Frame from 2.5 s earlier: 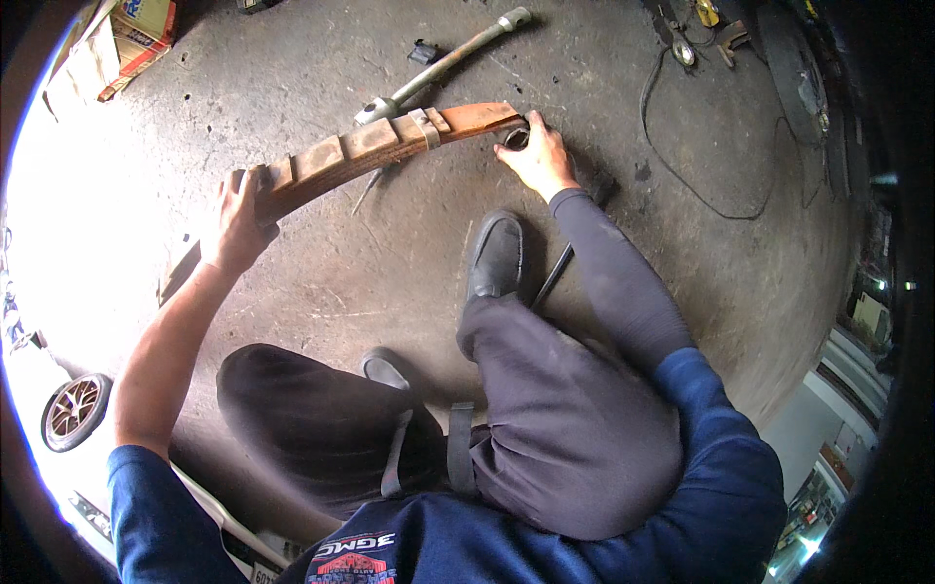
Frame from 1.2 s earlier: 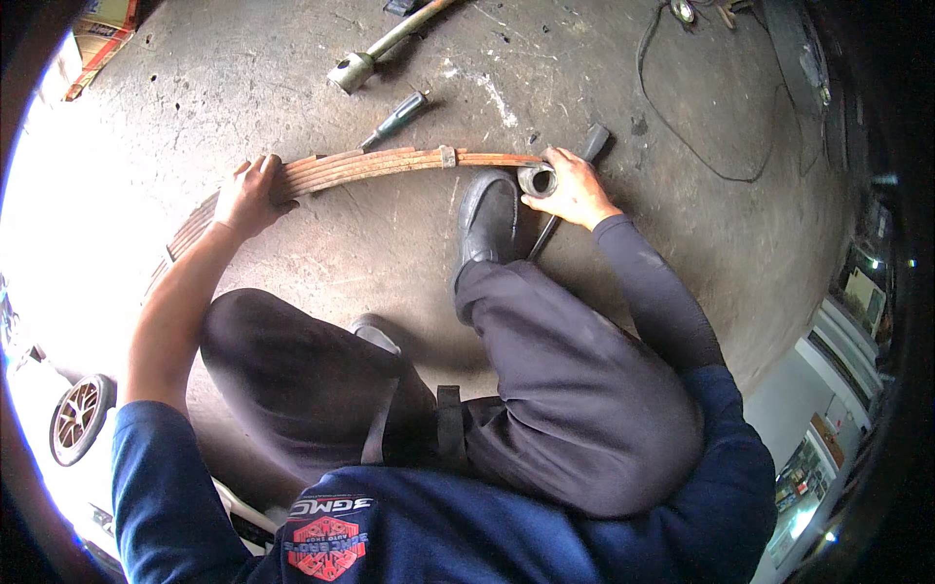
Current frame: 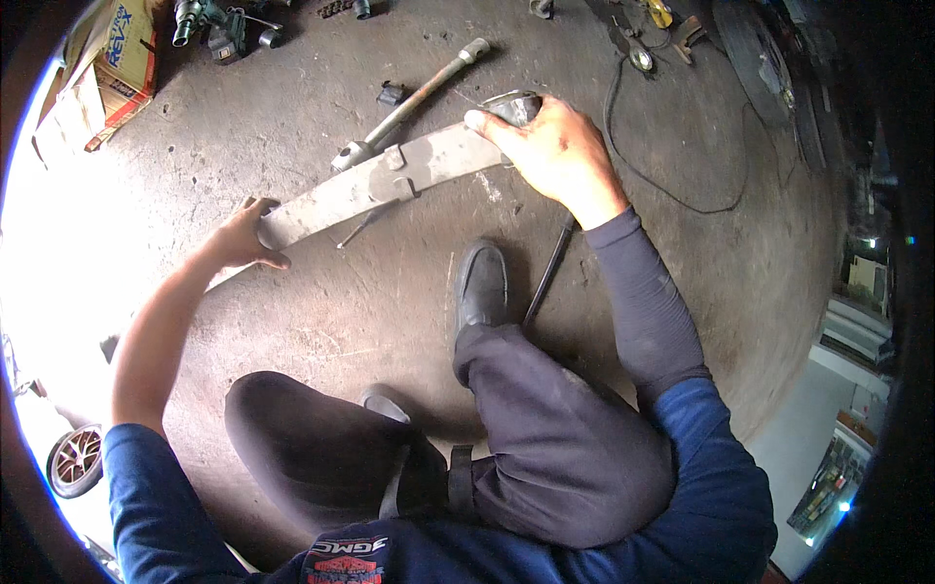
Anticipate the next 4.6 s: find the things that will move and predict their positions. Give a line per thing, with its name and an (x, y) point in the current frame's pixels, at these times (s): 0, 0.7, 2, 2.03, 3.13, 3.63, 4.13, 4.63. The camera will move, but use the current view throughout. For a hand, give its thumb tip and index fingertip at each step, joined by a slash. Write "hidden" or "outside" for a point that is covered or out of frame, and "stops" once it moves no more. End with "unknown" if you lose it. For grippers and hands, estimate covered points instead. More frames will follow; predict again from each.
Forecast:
curved steel leaf spring: (314, 209) (325, 246) (321, 237) (321, 236) (305, 238) (325, 233) (316, 232) (334, 207)
long pry bar with dark handle: (552, 269) (552, 269) (553, 270) (554, 269) (559, 183) (577, 270) (591, 266) (522, 191)
left hand: (278, 265)/(273, 212) (290, 267)/(285, 226) (287, 274)/(281, 233) (287, 274)/(281, 233) (300, 264)/(284, 223) (299, 259)/(286, 226) (306, 265)/(286, 224) (299, 270)/(277, 236)
right hand: (485, 129)/(527, 137) (503, 215)/(547, 189) (555, 227)/(578, 228) (555, 226)/(577, 227) (526, 205)/(547, 209) (526, 203)/(545, 211) (521, 206)/(541, 209) (508, 217)/(533, 215)

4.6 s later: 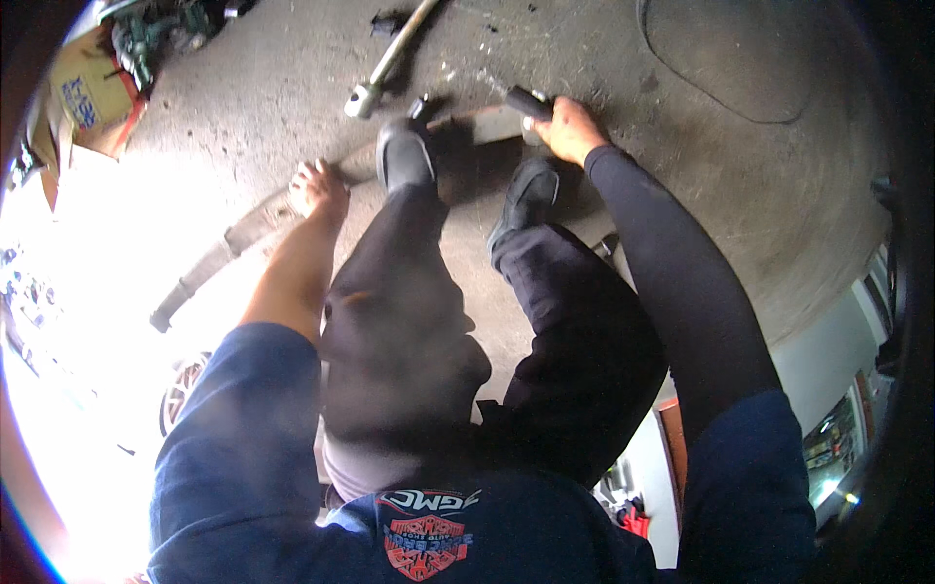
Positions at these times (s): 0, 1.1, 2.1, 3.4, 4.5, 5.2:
curved steel leaf spring: (355, 166) (504, 168) stops
long pry bar with dark handle: (535, 107) (596, 159) (723, 405) (703, 373) (704, 350) (766, 389)
welded metal hammer: (606, 247) (606, 247) (601, 255) (597, 318) hidden (688, 538)
left hand: (342, 189)/(315, 166) (309, 170)/(306, 137) unknown
right hand: (525, 125)/(554, 116) (524, 122)/(552, 103) (605, 256)/(628, 254) (603, 342)/(587, 340) unknown

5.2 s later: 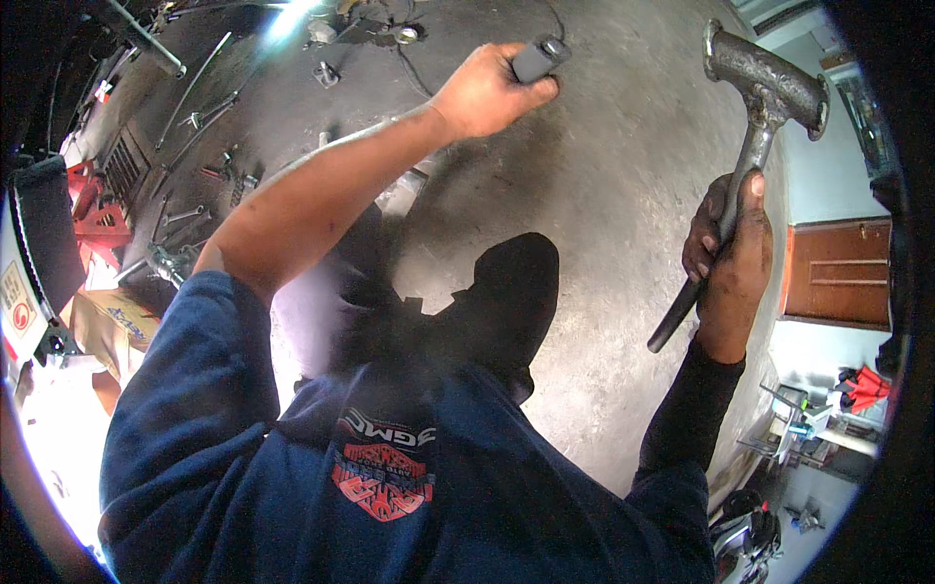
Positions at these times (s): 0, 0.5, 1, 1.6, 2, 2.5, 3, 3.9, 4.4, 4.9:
long pry bar with dark handle: (535, 61) (504, 60) (480, 43) (498, 94) (524, 104) (512, 57) (509, 32) (450, 113) (531, 108) (561, 125)
welded metal hammer: (749, 161) (699, 141) (643, 111) (598, 129) (610, 162) (619, 189) (639, 166) (653, 120) (635, 145) (689, 192)
left hand: (557, 94)/(537, 88) (529, 86)/(507, 84) (504, 65)/(484, 67) (527, 107)/(515, 101) (541, 123)/(530, 108) (528, 90)/(510, 79) (533, 57)/(508, 59) (524, 46)/(502, 56) (569, 138)/(533, 105) (575, 157)/(568, 136)
right hand: (755, 176)/(712, 207) (705, 153)/(670, 183) (648, 124)/(631, 166) (607, 138)/(599, 175) unknown

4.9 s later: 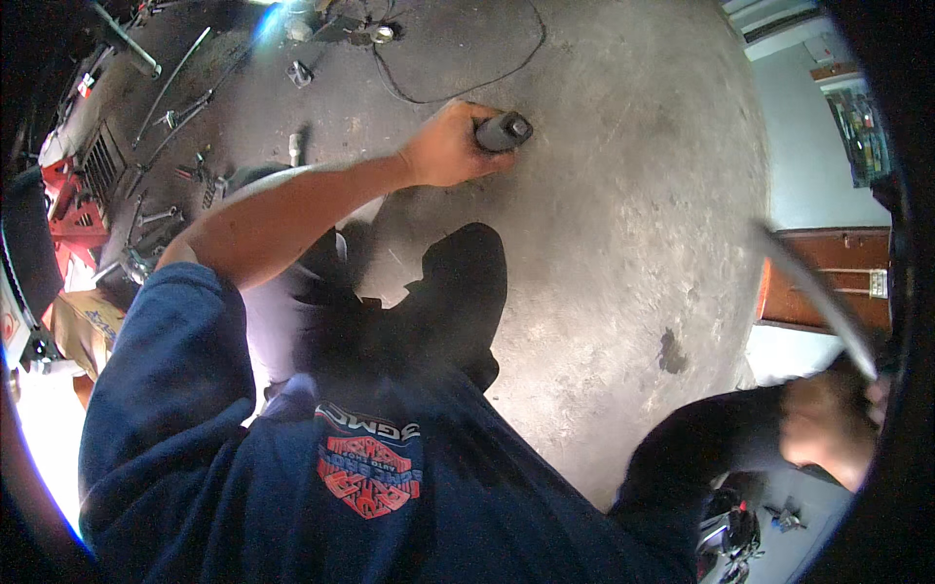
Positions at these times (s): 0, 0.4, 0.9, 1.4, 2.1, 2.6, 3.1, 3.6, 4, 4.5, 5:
long pry bar with dark handle: (498, 133) (464, 73) (428, 70) (450, 158) (496, 173) (478, 109) (479, 116) (527, 157) (528, 165) (530, 216) (542, 207)
welded metal hammer: (627, 202) (663, 233) (571, 208) (551, 212) (829, 388) (713, 273) (685, 276) (692, 287) (695, 286) (629, 300) (695, 311)
left hand: (510, 165)/(506, 144) (491, 106)/(480, 90) (450, 98)/(436, 93) (461, 179)/(459, 157) (501, 198)/(501, 171) (494, 143)/(481, 128) (500, 148)/(482, 131) (552, 189)/(535, 173) (551, 195)/(532, 185) (548, 239)/(546, 220) (552, 236)/(551, 217)

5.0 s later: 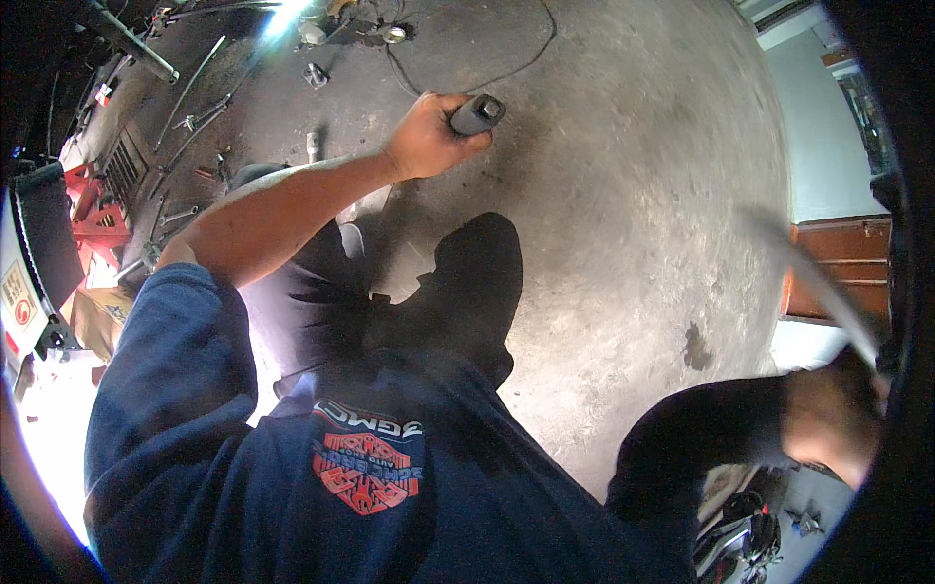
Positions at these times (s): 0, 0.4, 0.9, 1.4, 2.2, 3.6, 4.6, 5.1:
long pry bar with dark handle: (472, 117) (450, 71) (478, 72) (512, 109) (524, 126) (503, 85) (526, 119) (531, 79)
welded metal hammer: (636, 183) (692, 196) (678, 205) (681, 215) hidden (670, 181) (729, 229) (747, 247)
left hand: (484, 142)/(485, 127) (489, 88)/(480, 76) (505, 96)/(488, 92) (531, 139)/(522, 127) (535, 158)/(532, 135) (532, 108)/(519, 103) (539, 149)/(535, 131) (549, 113)/(533, 114)

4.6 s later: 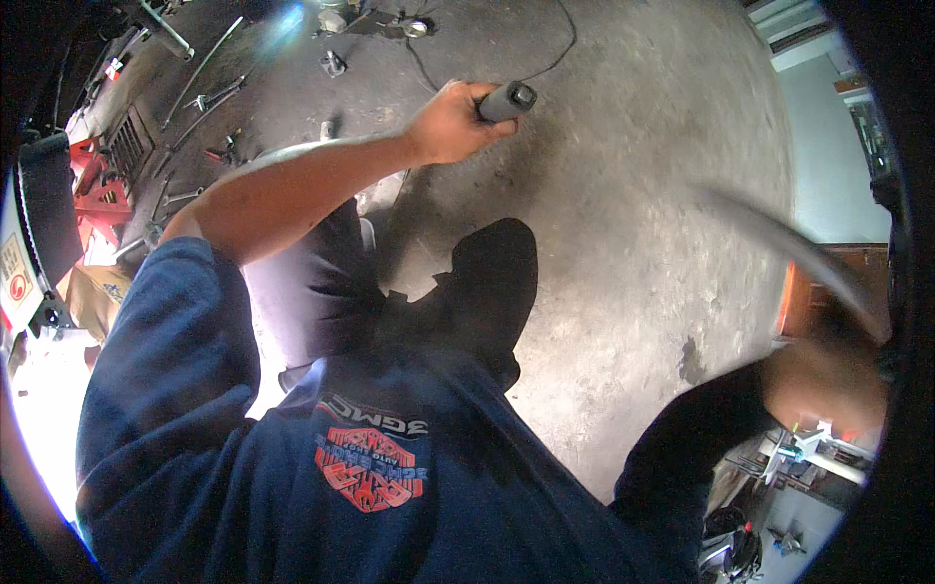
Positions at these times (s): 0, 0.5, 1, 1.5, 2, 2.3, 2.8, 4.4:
long pry bar with dark handle: (503, 104) (505, 65) (518, 86) (553, 142) (572, 157) (598, 174) (588, 183) (672, 217)
welded metal hammer: (697, 207) (720, 230) (711, 237) (666, 221) (871, 409) (693, 268) (731, 275) hidden
left hand: (513, 131)/(512, 115) (521, 96)/(508, 98) (538, 118)/(517, 115) (561, 166)/(555, 150) (573, 184)/(573, 157) (603, 218)/(600, 186) (687, 135)/(658, 117) (668, 260)/(650, 219)

